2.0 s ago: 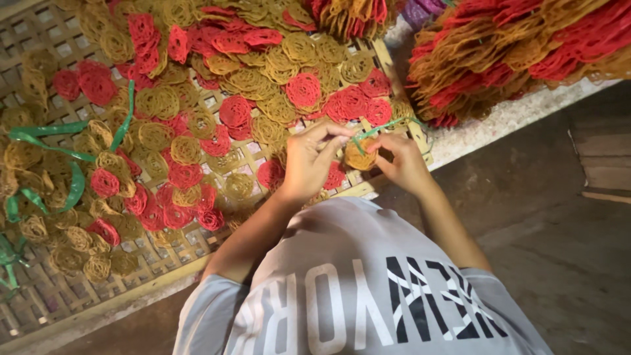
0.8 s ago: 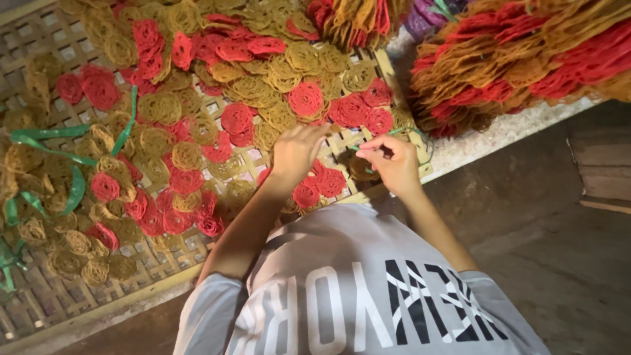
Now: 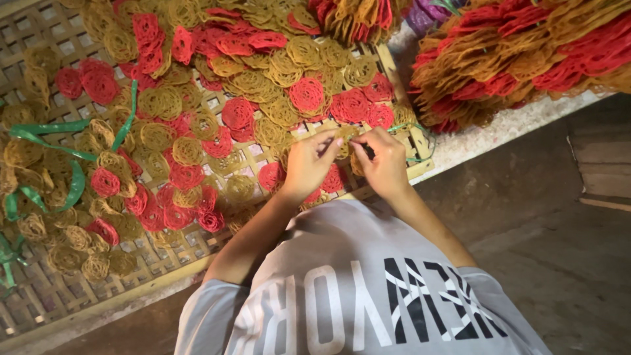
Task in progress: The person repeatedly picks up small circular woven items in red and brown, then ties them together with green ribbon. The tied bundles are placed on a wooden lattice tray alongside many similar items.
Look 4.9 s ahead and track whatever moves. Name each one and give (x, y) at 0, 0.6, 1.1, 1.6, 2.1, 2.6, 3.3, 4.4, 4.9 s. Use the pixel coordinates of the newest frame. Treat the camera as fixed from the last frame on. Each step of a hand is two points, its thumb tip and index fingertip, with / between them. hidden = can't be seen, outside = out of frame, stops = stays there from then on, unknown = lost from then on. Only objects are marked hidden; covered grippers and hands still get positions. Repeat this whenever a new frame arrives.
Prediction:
green ribbon strung with woven discs: (367, 155) (367, 156) (366, 157) (372, 163) (370, 155) (363, 155) (353, 159) (354, 157) (360, 153)
brown woven disc: (344, 141) (346, 147) (359, 159) (366, 172) hidden hidden hidden hidden hidden
red woven disc: (306, 94) (306, 94) (306, 94) (306, 94) (315, 89) (318, 127) (319, 136) (335, 137) (359, 166)
left hand: (340, 142)/(342, 132) (336, 146)/(352, 136) (345, 147)/(346, 142) (367, 150)/(364, 146) (312, 104)/(310, 76) (304, 130)/(316, 124) (314, 137)/(325, 129) (324, 147)/(332, 131) (341, 145)/(347, 137)
right hand: (354, 144)/(358, 140) (355, 146)/(359, 132) (364, 151)/(367, 143) (379, 153)/(379, 139) (382, 143)/(381, 139) (345, 144)/(348, 141) (336, 149)/(338, 147) (339, 144)/(345, 141) (377, 164)/(367, 157)

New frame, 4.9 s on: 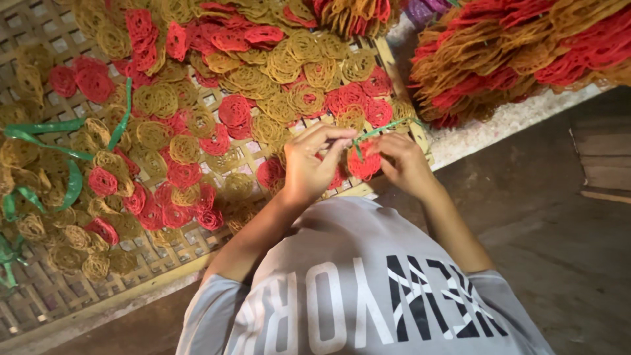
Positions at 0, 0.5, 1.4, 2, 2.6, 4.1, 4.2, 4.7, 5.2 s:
green ribbon strung with woven discs: (365, 148) (367, 151) (363, 156) (359, 156) (352, 162) (355, 159) (352, 160) (353, 161) (375, 146)
red woven disc: hidden (337, 176) (341, 144) (360, 158) hidden hidden hidden hidden hidden
red woven disc: hidden hidden hidden hidden (307, 179) (340, 161) (342, 161) (341, 166) hidden
left hand: (346, 140)/(352, 132) (341, 154)/(353, 142) (325, 149)/(334, 129) (340, 148)/(344, 137) (310, 188)/(305, 156) (330, 161)/(337, 150) (328, 163)/(336, 150) (328, 159)/(335, 155) (349, 170)/(353, 161)
right hand: (381, 159)/(372, 152) (376, 145)/(375, 143) (348, 148)/(352, 146) (376, 158)/(369, 151) (358, 159)/(351, 155) (356, 161)/(355, 154) (358, 160)/(356, 153) (359, 163)/(356, 159) (356, 160)/(348, 151)

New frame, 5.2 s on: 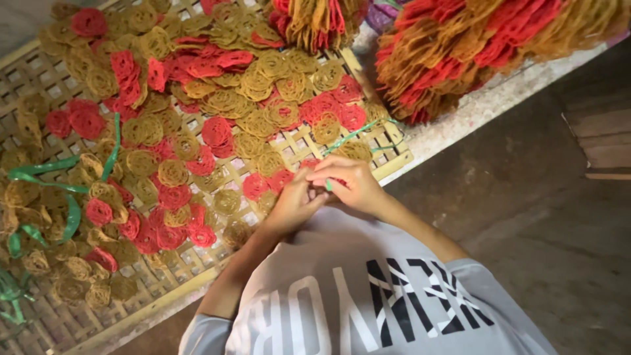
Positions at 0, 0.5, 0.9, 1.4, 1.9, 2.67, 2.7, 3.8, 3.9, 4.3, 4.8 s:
green ribbon strung with woven discs: (340, 162) (341, 165) (337, 160) (321, 152) (341, 138) (300, 160) (301, 160) (314, 151) (309, 154) (308, 155) (299, 155)
brown woven disc: hidden hidden hidden hidden hidden hidden hidden (273, 132) (272, 146) (281, 163) (311, 168)
left hand: (321, 188)/(324, 178) (306, 177)/(320, 177) (307, 169)/(321, 171) (272, 163)/(292, 164) (261, 170)/(267, 162) (246, 196)/(253, 196) (248, 196)/(254, 197) (259, 135)/(264, 123) (259, 145)/(267, 135) (271, 169)/(280, 153) (282, 156)/(278, 139)
right hand: (323, 178)/(313, 171) (396, 126)/(395, 122) (384, 128)/(387, 117) (395, 114)/(399, 111) (449, 104)/(458, 97) (257, 198)/(254, 191) (257, 198)/(253, 190) (291, 158)/(291, 156) (286, 159)/(286, 156) (279, 159)/(281, 151) (321, 158)/(304, 142)

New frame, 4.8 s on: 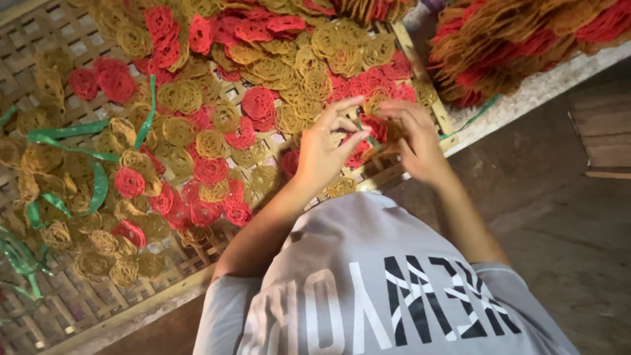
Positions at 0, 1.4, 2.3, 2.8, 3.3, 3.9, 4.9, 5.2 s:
brown woven disc: hidden (327, 137) (328, 138) (328, 137) (326, 141) (329, 141) (365, 137) (358, 137)
left hand: (364, 131)/(363, 112) (316, 136)/(321, 120) (318, 139)/(323, 122) (320, 141)/(325, 123) (311, 140)/(317, 126) (319, 144)/(325, 127) (353, 124)/(357, 119) (347, 124)/(355, 112)
right hand: (396, 138)/(383, 118) (341, 143)/(343, 140) (335, 144)/(339, 141) (332, 146)/(338, 143) (345, 143)/(347, 140) (340, 145)/(346, 144) (386, 134)/(374, 127) (367, 127)/(366, 122)

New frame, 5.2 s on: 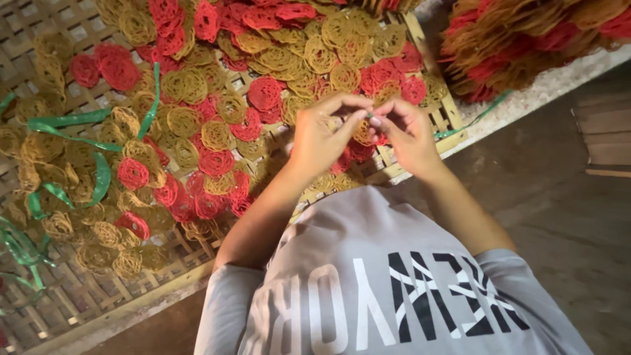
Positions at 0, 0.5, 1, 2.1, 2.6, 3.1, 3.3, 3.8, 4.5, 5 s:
brown woven disc: hidden (325, 114) (330, 122) (333, 126) (335, 126) (336, 127) (338, 129) (341, 132) (359, 164) (362, 167)
left hand: (356, 117)/(365, 105) (313, 129)/(316, 112) (313, 119)/(319, 115) (319, 124)/(324, 120) (321, 125)/(326, 120) (325, 127)/(329, 120) (326, 127)/(330, 121) (332, 133)/(335, 124) (352, 159)/(354, 148) (352, 165)/(355, 157)
right hand: (375, 121)/(374, 116) (362, 125)/(362, 123) (350, 127)/(353, 124) (349, 130)/(351, 125) (351, 129)/(352, 124) (348, 128)/(355, 125) (350, 128)/(357, 126) (353, 128)/(360, 125) (374, 152)/(375, 148) (374, 155)/(376, 149)

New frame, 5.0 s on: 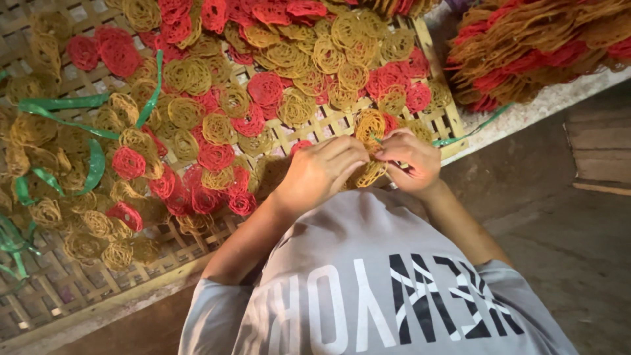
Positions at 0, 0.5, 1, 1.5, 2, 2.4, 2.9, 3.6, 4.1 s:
green ribbon strung with woven discs: (385, 129) (383, 129) (379, 136) (377, 133) (376, 138) (369, 144) (367, 143) (377, 126) (386, 128)
brown woven disc: (369, 170) (362, 163) (366, 124) (373, 131) hidden hidden hidden hidden hidden
left hand: (359, 167)/(363, 160) (349, 152)/(350, 146) (351, 129)/(353, 126) (351, 122)/(355, 123) (364, 149)/(362, 123) (362, 147)/(370, 130) (348, 130)/(351, 125) (340, 144)/(340, 142) (309, 150)/(317, 138)
right hand: (379, 158)/(382, 153) (378, 156)/(380, 152) (373, 152)/(376, 133) (388, 139)/(379, 126) (368, 135)/(366, 129) (367, 141)/(359, 97) (366, 130)/(361, 129) (361, 136)/(358, 131) (350, 152)/(350, 147)

